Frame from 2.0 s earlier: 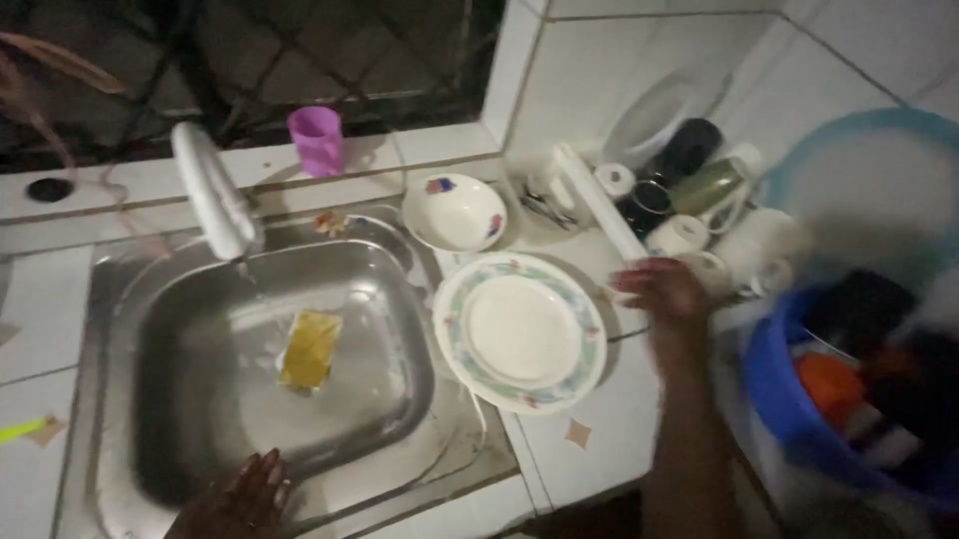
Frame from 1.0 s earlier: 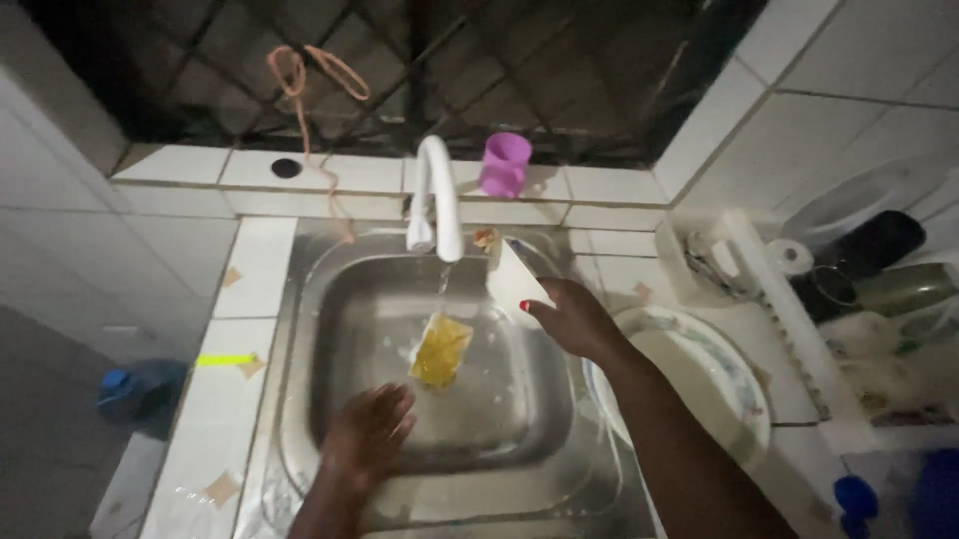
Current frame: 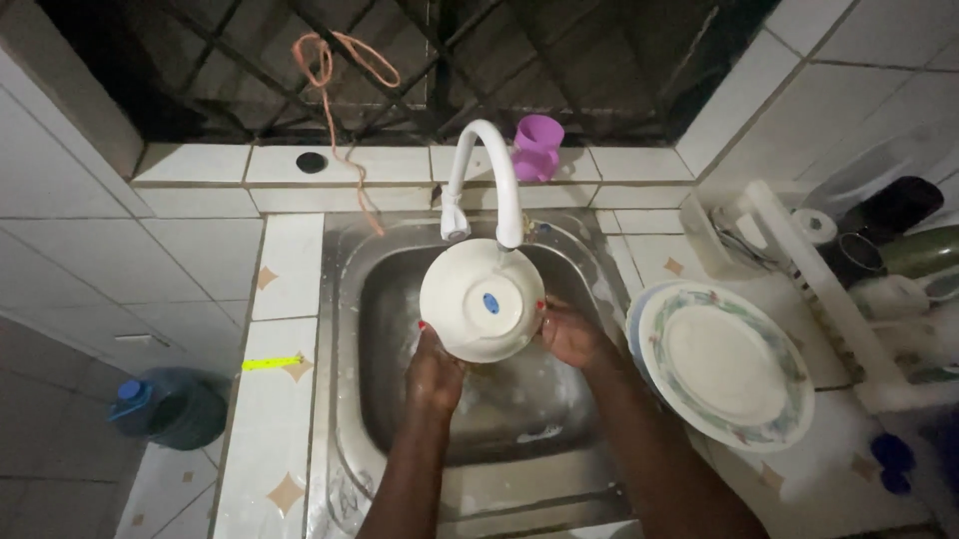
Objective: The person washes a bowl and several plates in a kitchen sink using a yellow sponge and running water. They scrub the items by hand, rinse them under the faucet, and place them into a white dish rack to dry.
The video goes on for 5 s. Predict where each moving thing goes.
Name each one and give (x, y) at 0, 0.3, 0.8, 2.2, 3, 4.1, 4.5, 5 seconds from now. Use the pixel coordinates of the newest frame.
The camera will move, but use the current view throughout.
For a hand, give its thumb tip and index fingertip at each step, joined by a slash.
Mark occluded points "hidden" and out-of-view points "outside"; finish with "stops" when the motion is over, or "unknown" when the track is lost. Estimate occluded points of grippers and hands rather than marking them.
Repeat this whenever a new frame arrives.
white bowl with flower print: (481, 299) (482, 309) (461, 309) (482, 298) (459, 324) (475, 311) (486, 312) (483, 306)
left hand: (428, 321)/(442, 311) (434, 331)/(442, 319) (422, 330)/(429, 323) (436, 331)/(446, 323) (414, 312)/(446, 325) (460, 329)/(448, 301) (455, 304)/(468, 295) (454, 299)/(469, 286)
right hand: (534, 306)/(531, 298) (520, 298)/(514, 289) (476, 283)/(477, 257) (544, 291)/(539, 293) (496, 315)/(485, 311) (499, 358)/(480, 327) (515, 343)/(498, 335) (499, 349)/(501, 324)

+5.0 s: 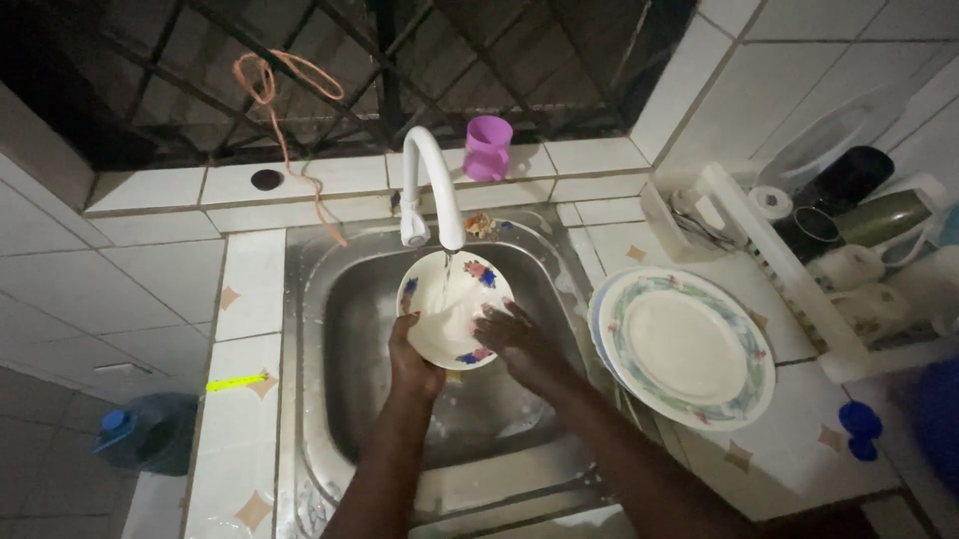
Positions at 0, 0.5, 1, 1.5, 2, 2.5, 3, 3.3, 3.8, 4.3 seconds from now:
white bowl with flower print: (454, 310) (470, 320) (452, 307) (475, 311) (483, 309) (474, 302) (448, 303) (428, 312) (418, 317) (451, 316)
left hand: (417, 306)/(433, 291) (446, 314)/(458, 309) (413, 306)/(432, 295) (439, 315)/(454, 298) (423, 285)/(457, 292) (405, 292)/(431, 301) (376, 312)/(404, 307) (358, 328)/(375, 327) (353, 332)/(373, 336) (406, 331)/(409, 320)
right hand: (480, 350)/(481, 325) (473, 285)/(468, 290) (452, 368)/(441, 343) (513, 352)/(507, 350) (522, 312)/(511, 299) (524, 288)/(515, 279) (501, 283)/(485, 277) (487, 281)/(466, 278) (489, 266)/(459, 265) (535, 284)/(486, 282)

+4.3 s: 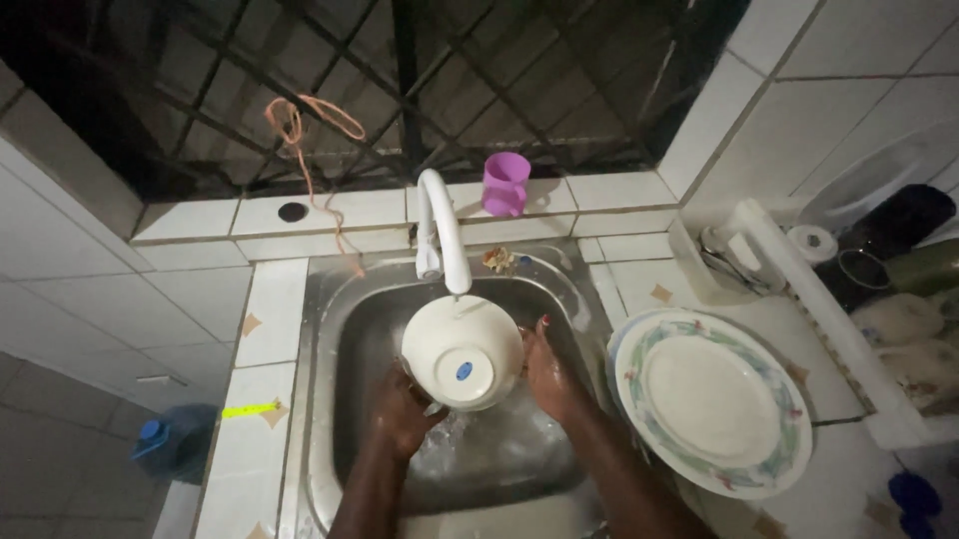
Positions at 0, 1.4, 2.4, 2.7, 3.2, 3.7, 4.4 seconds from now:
white bowl with flower print: (463, 352) (452, 367) (459, 366) (457, 363) (460, 356) (463, 353) (485, 356)
left hand: (417, 364)/(421, 353) (398, 375)/(413, 377) (412, 355)/(440, 355) (427, 372)/(420, 341) (430, 369)/(419, 333) (432, 370)/(425, 334) (447, 365)/(461, 349)
right hand: (549, 325)/(501, 318) (495, 354)/(486, 347) (473, 417)/(473, 405) (509, 411)/(490, 385) (502, 389)/(478, 363) (478, 387)/(468, 372) (515, 395)/(512, 392)

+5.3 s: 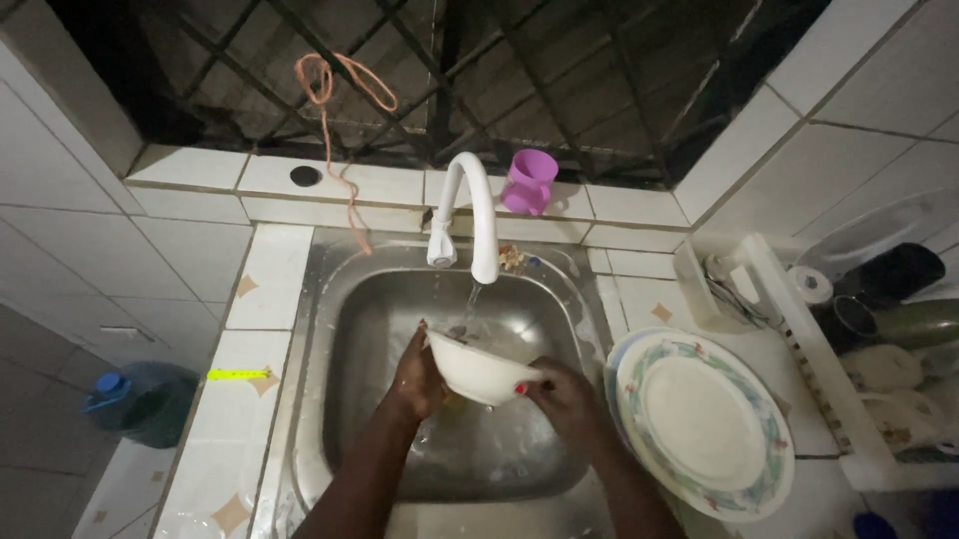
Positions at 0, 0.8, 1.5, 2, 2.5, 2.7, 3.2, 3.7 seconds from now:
white bowl with flower print: (482, 370) (458, 328) (445, 351) (470, 357) (474, 355) (474, 361) (477, 350) (480, 355)
left hand: (422, 321)/(462, 330) (394, 333)/(420, 344) (379, 320)/(427, 334) (426, 362)/(439, 335) (426, 369)/(442, 347) (433, 368)/(441, 343) (435, 353)/(460, 326) (440, 359)/(444, 325)
right hand: (524, 385)/(520, 378) (518, 324)/(506, 322) (489, 354)/(492, 343) (501, 412)/(496, 400) (503, 405)/(498, 386) (510, 416)/(501, 394) (512, 405)/(502, 382) (519, 405)/(494, 386)

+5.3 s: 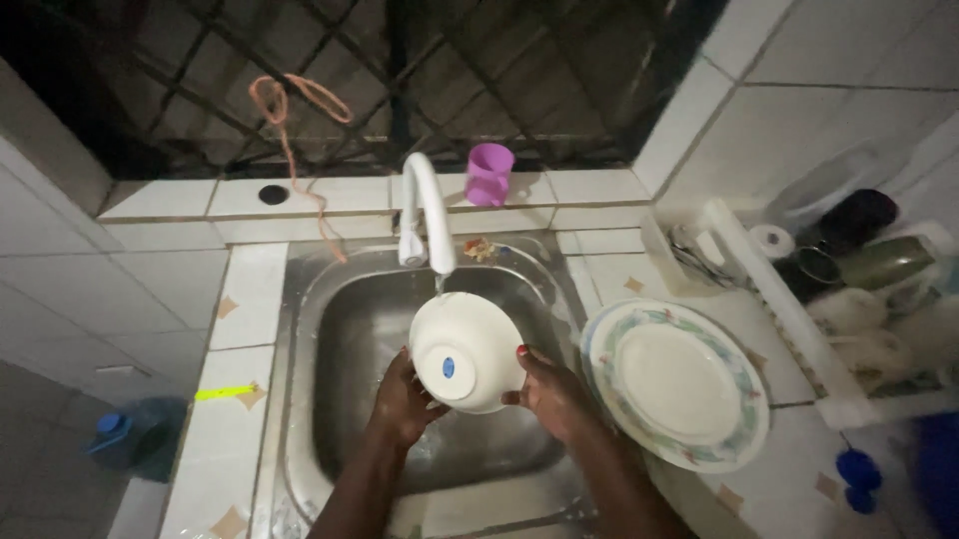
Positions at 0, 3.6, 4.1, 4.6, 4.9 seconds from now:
white bowl with flower print: (468, 352) (802, 252) (797, 252) (819, 248) (824, 252)
right hand: (519, 346)/(495, 344) (820, 274)/(829, 265) (792, 277)/(837, 265) (843, 273)/(873, 269) (747, 376)/(755, 409)

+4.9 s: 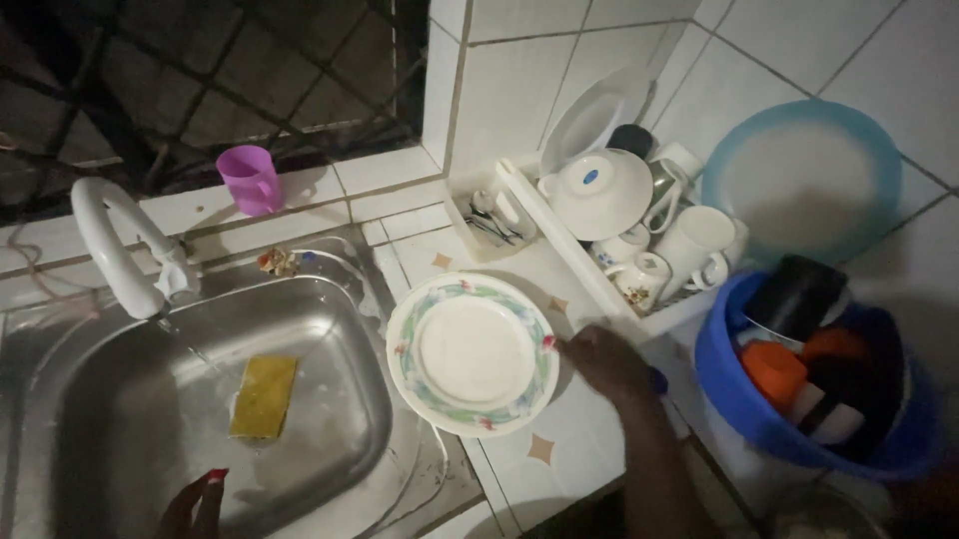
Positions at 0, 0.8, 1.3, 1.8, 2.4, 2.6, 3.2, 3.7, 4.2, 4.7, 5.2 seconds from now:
plate with green floral rim: (472, 353) (467, 354) (465, 356) (483, 362) (492, 343) (441, 346) (254, 389) (257, 392) (273, 397) (271, 402) (256, 395)
left hand: (220, 464)/(220, 471) (227, 470)/(237, 467) (223, 493)/(240, 468) (219, 474)/(236, 467) (220, 493)/(236, 466) (218, 503)/(235, 460) (138, 409)/(178, 385) (150, 414)/(193, 400) (155, 415)/(204, 403) (157, 419)/(203, 403) (146, 420)/(186, 405)
right hand: (551, 334)/(569, 363) (532, 373)/(547, 409) (533, 378)/(541, 416) (559, 383)/(566, 410) (573, 365)/(573, 382) (530, 351)/(527, 358) (334, 383)/(334, 391) (323, 398)/(336, 398) (212, 409)/(216, 344) (236, 377)/(266, 322) (281, 352)/(317, 314)

